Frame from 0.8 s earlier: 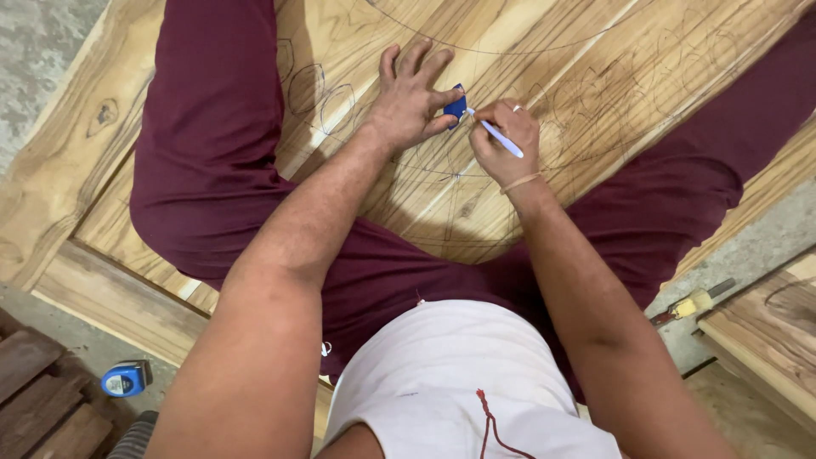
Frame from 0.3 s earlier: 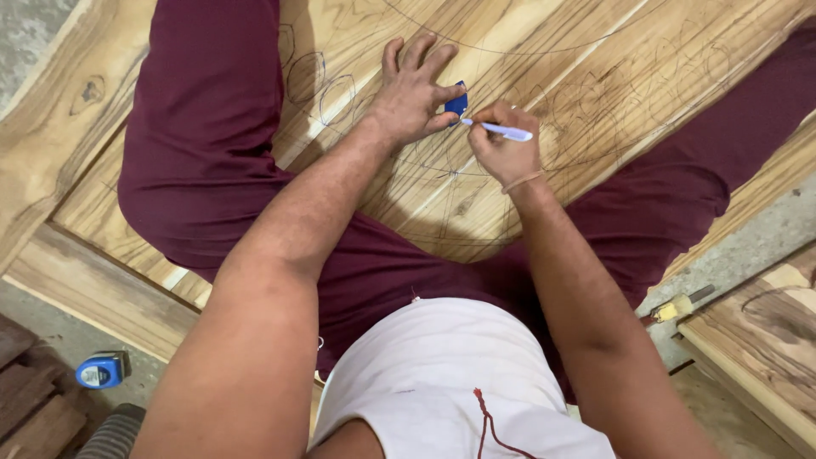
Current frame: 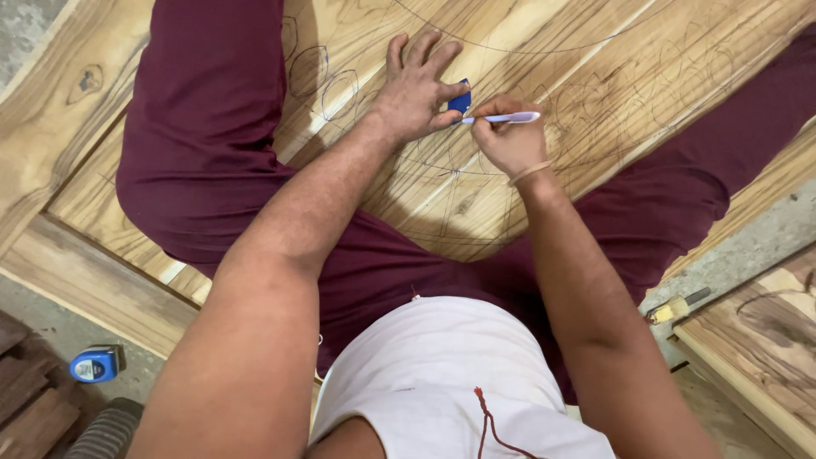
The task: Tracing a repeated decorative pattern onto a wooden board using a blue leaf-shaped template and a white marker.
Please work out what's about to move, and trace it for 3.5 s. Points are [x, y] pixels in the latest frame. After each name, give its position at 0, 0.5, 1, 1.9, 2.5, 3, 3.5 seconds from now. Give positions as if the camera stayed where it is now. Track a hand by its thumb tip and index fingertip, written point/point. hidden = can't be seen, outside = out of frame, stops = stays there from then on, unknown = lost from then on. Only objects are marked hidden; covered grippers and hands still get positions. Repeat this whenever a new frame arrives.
white and lavender marker pen: [504, 119] [520, 114] [496, 112] stops
left hand: [454, 123]/[462, 94] [453, 123]/[460, 93] [440, 111]/[462, 94] [438, 110]/[461, 94] [446, 123]/[461, 94] stops
right hand: [476, 120]/[476, 121] [487, 115]/[487, 116] [471, 111]/[468, 111] [472, 113]/[468, 111] [471, 105]/[469, 104] [475, 100]/[473, 99] [477, 97]/[477, 94]

